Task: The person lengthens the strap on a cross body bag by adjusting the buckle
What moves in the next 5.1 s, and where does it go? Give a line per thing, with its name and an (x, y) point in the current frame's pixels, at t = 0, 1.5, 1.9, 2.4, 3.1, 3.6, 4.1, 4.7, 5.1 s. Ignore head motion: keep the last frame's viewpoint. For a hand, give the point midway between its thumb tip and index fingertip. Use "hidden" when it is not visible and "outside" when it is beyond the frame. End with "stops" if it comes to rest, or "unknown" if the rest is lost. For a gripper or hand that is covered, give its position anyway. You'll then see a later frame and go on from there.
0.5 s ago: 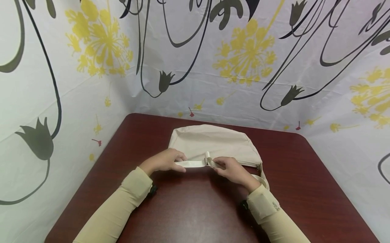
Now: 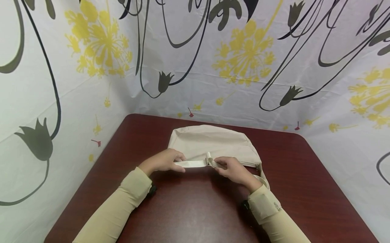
cream bag strap with buckle: (210, 162) (211, 161) (211, 162) (214, 162) (214, 162) (214, 162) (217, 162) stops
right hand: (217, 167) (220, 166) (219, 167) (222, 167) (222, 167) (223, 166) (225, 167) stops

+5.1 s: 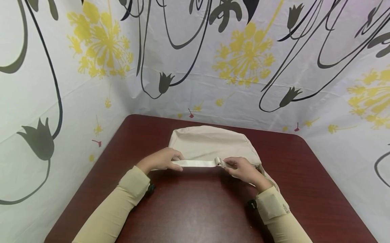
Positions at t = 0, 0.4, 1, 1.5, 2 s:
cream bag strap with buckle: (218, 163) (220, 163) (216, 176) (215, 191) (225, 195)
left hand: (186, 168) (184, 168) (179, 175) (180, 181) (176, 183)
right hand: (227, 167) (228, 167) (233, 181) (253, 186) (271, 186)

